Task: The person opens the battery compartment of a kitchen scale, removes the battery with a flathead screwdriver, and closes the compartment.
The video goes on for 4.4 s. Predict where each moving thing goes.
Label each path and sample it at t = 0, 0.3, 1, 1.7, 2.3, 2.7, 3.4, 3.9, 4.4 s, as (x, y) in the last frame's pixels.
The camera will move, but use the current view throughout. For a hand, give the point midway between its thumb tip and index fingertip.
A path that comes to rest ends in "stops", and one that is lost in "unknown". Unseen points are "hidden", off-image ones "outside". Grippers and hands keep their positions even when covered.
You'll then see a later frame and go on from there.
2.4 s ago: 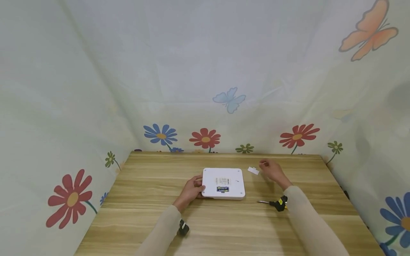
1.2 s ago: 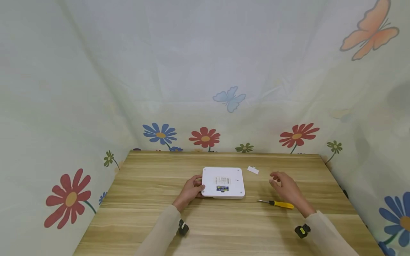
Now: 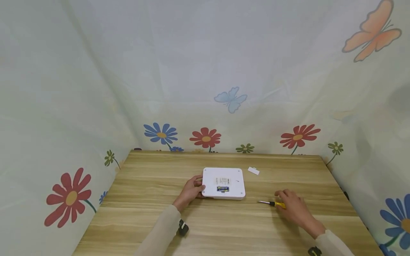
yellow-handled flathead screwdriver: (277, 204) (276, 204) (277, 205) (277, 202) (277, 195) (276, 191) (272, 187) (268, 183) (258, 180)
right hand: (270, 200) (270, 201) (270, 204) (270, 200) (270, 193) (270, 189) (264, 185) (259, 181) (251, 178)

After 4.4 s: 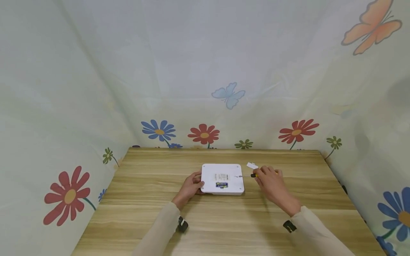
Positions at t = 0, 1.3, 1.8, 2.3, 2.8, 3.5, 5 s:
yellow-handled flathead screwdriver: (256, 176) (244, 176) (242, 177) (240, 177) (238, 176) (237, 176) (242, 179)
right hand: (249, 174) (237, 177) (236, 177) (235, 177) (233, 177) (233, 176) (236, 179)

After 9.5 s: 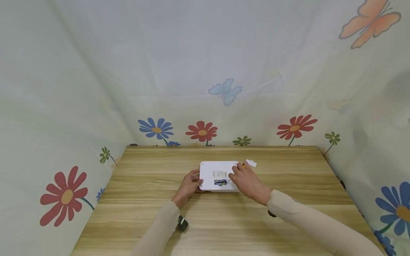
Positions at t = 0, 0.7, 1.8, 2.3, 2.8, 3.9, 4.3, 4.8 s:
yellow-handled flathead screwdriver: (236, 175) (238, 176) (236, 181) (244, 178) (254, 178) (272, 178) (274, 183) (274, 189)
right hand: (230, 175) (233, 177) (227, 180) (236, 178) (246, 177) (263, 176) (265, 180) (267, 187)

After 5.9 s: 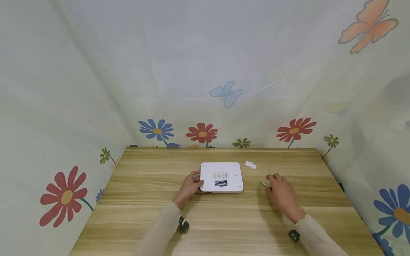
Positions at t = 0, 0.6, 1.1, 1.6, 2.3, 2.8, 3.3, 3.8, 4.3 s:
right hand: (261, 180) (255, 177) (248, 176) (241, 176) (232, 177) (227, 177) (223, 178) stops

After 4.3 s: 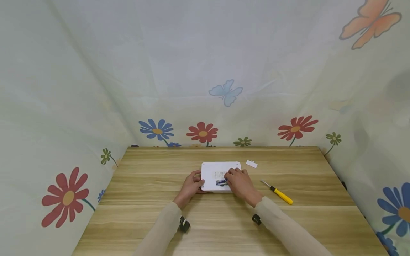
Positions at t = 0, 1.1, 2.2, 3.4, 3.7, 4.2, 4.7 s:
blue AAA battery: (222, 182) (224, 180) (234, 173) (253, 167) (256, 167) (258, 168) (256, 171)
right hand: (222, 178) (224, 178) (232, 172) (250, 167) (253, 167) stops

